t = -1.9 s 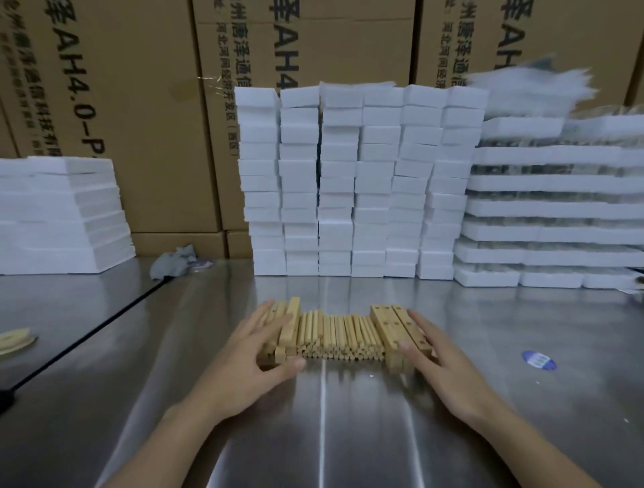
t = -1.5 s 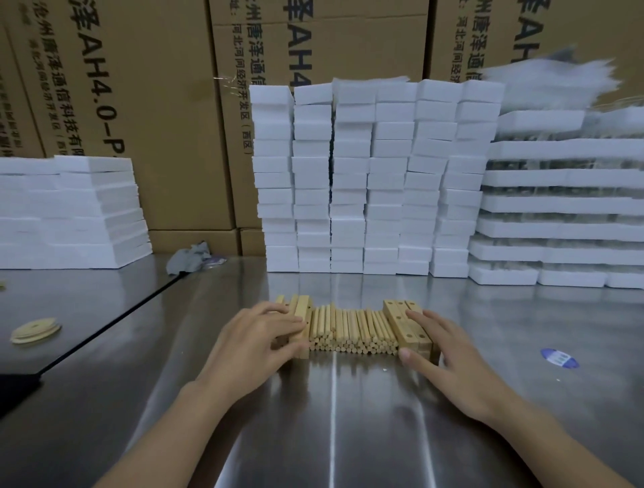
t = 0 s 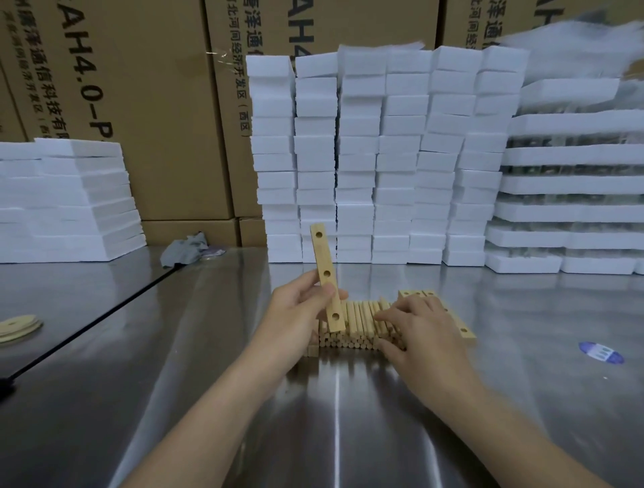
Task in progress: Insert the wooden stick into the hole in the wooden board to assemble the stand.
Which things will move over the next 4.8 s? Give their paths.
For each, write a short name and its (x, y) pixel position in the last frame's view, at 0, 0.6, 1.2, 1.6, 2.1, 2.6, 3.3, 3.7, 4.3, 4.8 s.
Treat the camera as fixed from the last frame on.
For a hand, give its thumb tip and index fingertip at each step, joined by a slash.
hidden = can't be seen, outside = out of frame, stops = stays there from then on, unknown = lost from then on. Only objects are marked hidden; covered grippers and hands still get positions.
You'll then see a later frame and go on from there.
wooden board with holes: (327, 279) (319, 294) (314, 293) (317, 292) (334, 299) (330, 284) (333, 287) (329, 287) (289, 287) (297, 291)
round wooden stick: hidden (378, 287) (372, 287) (379, 274) (386, 265) (386, 271) (387, 278) (384, 285) (327, 247) (328, 245)
left hand: (330, 284)/(342, 273) (337, 304)/(338, 303) (336, 291)/(340, 286) (316, 269)/(339, 274) (334, 282)/(348, 268) (333, 279)/(339, 252) (332, 282)/(346, 255) (331, 286)/(345, 256) (287, 282)/(298, 266) (293, 287)/(305, 280)
right hand: (375, 340)/(373, 315) (411, 282)/(403, 275) (393, 286)/(387, 278) (399, 281)/(398, 273) (403, 273)/(403, 266) (413, 273)/(402, 305) (406, 272)/(417, 319) (398, 283)/(419, 319) (370, 322)/(371, 310) (346, 342)/(342, 321)

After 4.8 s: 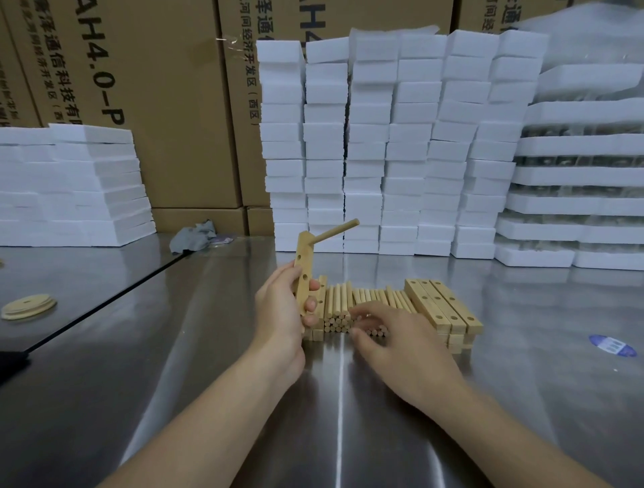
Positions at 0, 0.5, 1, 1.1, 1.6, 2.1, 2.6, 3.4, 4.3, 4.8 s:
wooden board with holes: (303, 277) (314, 267) (321, 270) (317, 269) (323, 270) (321, 270) (316, 279) (326, 270) (324, 254) (276, 280)
round wooden stick: (335, 230) (354, 227) (363, 233) (359, 231) (364, 236) (367, 234) (347, 222) (370, 238) (379, 238) (276, 221)
round wooden stick: hidden (366, 276) (378, 273) (372, 274) (374, 270) (377, 258) (355, 276) (361, 278) (367, 284) (292, 244)
left hand: (299, 272)/(311, 265) (337, 269)/(336, 277) (346, 276)/(344, 279) (343, 275)/(342, 277) (337, 271)/(341, 278) (349, 283)/(347, 277) (315, 267)/(345, 267) (311, 262)/(342, 264) (329, 250)/(342, 257) (270, 261)/(291, 269)
right hand: (351, 327)/(348, 306) (405, 282)/(392, 280) (405, 270)/(406, 252) (398, 270)/(397, 260) (401, 270)/(399, 264) (407, 268)/(405, 265) (382, 282)/(384, 278) (388, 278)/(389, 288) (390, 275)/(388, 308) (391, 328)/(387, 301)

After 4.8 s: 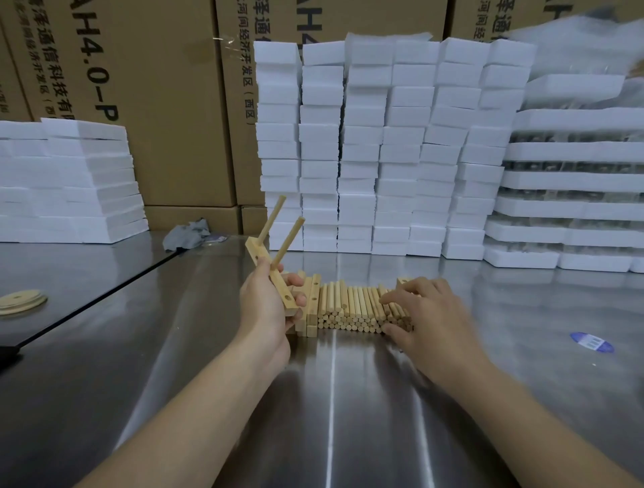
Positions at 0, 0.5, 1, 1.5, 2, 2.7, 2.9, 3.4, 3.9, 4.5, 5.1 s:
wooden board with holes: (272, 277) (293, 288) (304, 282) (303, 284) (312, 293) (315, 286) (313, 285) (320, 277) (323, 271) (337, 267) (332, 274)
round wooden stick: (272, 218) (282, 225) (286, 225) (279, 231) (326, 235) (344, 231) (340, 229) (360, 232) (366, 239) (389, 251) (377, 252)
round wooden stick: (288, 241) (289, 254) (291, 253) (282, 263) (327, 264) (349, 271) (345, 268) (361, 274) (367, 278) (375, 292) (370, 291)
round wooden stick: hidden (380, 273) (371, 273) (371, 287) (361, 303) (354, 314) (353, 318) (360, 319) (358, 321) (361, 329) (361, 326)
left hand: (266, 258)/(287, 266) (289, 276)/(311, 278) (343, 280)/(321, 275) (338, 282)/(323, 279) (328, 291)/(334, 284) (306, 261)/(329, 269) (305, 261)/(327, 267) (315, 259)/(334, 262) (326, 254)/(334, 261) (340, 256)/(351, 264) (333, 258)/(343, 269)
right hand: (383, 324)/(379, 298) (411, 263)/(405, 259) (397, 277)/(392, 264) (355, 297)/(359, 279) (354, 305)/(351, 305) (335, 318)/(332, 314) (334, 322)/(333, 321) (343, 308)/(354, 336) (332, 325)/(327, 321) (334, 324)/(343, 358) (335, 324)/(325, 341)

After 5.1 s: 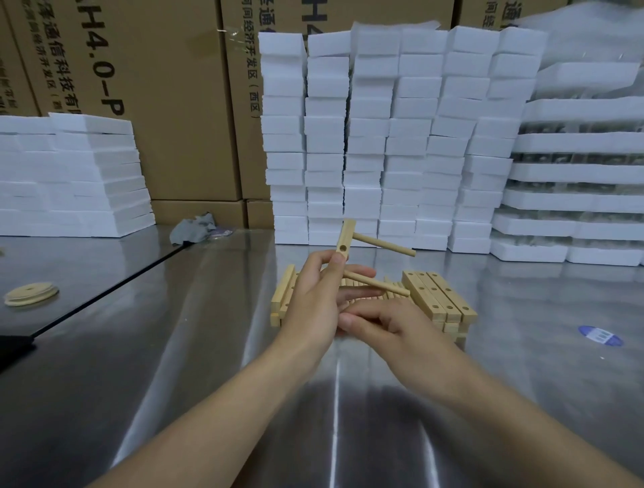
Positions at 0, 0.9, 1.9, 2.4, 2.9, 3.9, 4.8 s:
wooden board with holes: (338, 267) (354, 261) hidden hidden (295, 248) stops
round wooden stick: (383, 244) (396, 216) hidden hidden (315, 227) stops
round wooden stick: (376, 283) (400, 257) hidden hidden (295, 229) stops
round wooden stick: (367, 318) (405, 289) hidden hidden (276, 228) stops
wooden board with holes: hidden hidden (303, 293) (303, 293) (303, 293) (304, 286) (375, 214)
left hand: (339, 250)/(349, 262) (357, 256)/(353, 250) unknown
right hand: (342, 316)/(331, 332) (380, 292)/(389, 285) unknown

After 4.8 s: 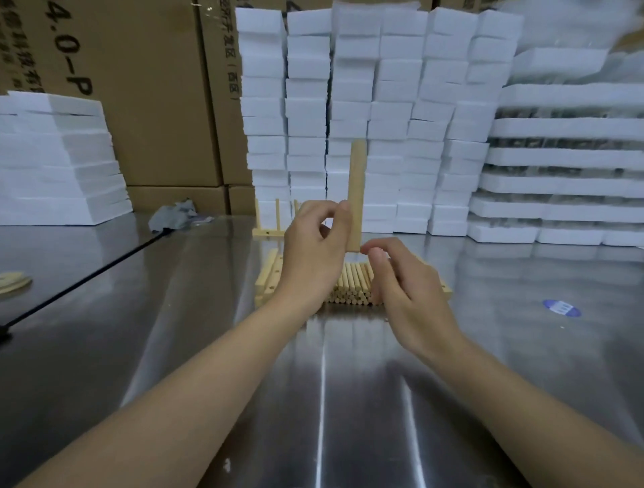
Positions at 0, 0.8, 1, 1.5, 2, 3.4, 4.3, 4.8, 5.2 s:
wooden board with holes: (355, 196) (373, 200) (377, 207) (345, 209) (338, 204) (319, 226) (336, 237) (334, 223) (333, 214)
round wooden stick: hidden hidden hidden hidden hidden (376, 237) (389, 223) stops
left hand: (344, 203)/(355, 226) (371, 227)/(388, 230) (369, 232)/(392, 233) (340, 218)/(337, 205) (325, 214)/(333, 222) (347, 233)/(347, 231) (338, 227)/(350, 221) (335, 218)/(350, 204) (333, 215)/(348, 198)
right hand: (373, 249)/(363, 256) (370, 254)/(395, 251) (369, 258)/(395, 264) (361, 298)/(369, 270) (370, 287)/(364, 273) (393, 238)/(392, 234) (403, 231)/(403, 227) (413, 220)/(399, 246) (411, 225)/(389, 254)

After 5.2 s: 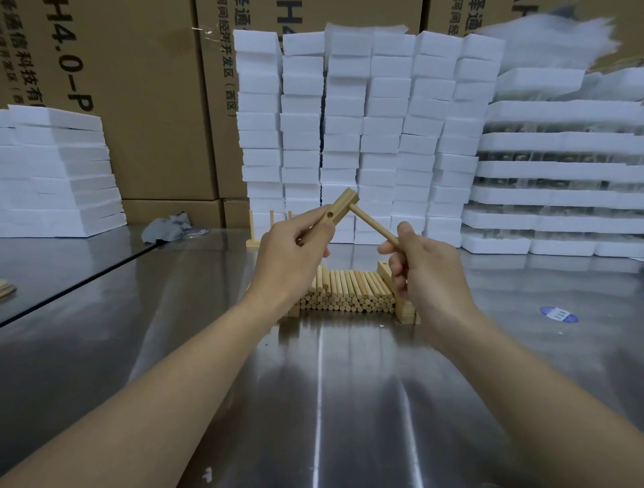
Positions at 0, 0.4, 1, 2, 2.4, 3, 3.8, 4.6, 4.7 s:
wooden board with holes: (326, 218) (342, 234) (344, 224) (347, 242) (353, 247) (352, 247) (347, 243) (347, 266) (350, 266)
round wooden stick: (377, 226) (396, 238) (389, 231) (388, 254) (388, 254) hidden hidden (387, 295) (388, 296)
left hand: (326, 216)/(340, 200) (341, 234)/(353, 215) (348, 222)/(362, 197) (350, 242)/(371, 224) (355, 246)/(378, 234) (353, 247)/(374, 230) (349, 254)/(351, 259) (323, 289)/(325, 279) (325, 284)/(325, 278)
right hand: (404, 227)/(382, 256) (390, 229)/(388, 236) (385, 223)/(383, 245) (383, 239)/(381, 261) (389, 235)/(386, 267) (387, 235)/(380, 265) (380, 233)/(364, 250) (432, 225)/(398, 245) (431, 226)/(397, 247)

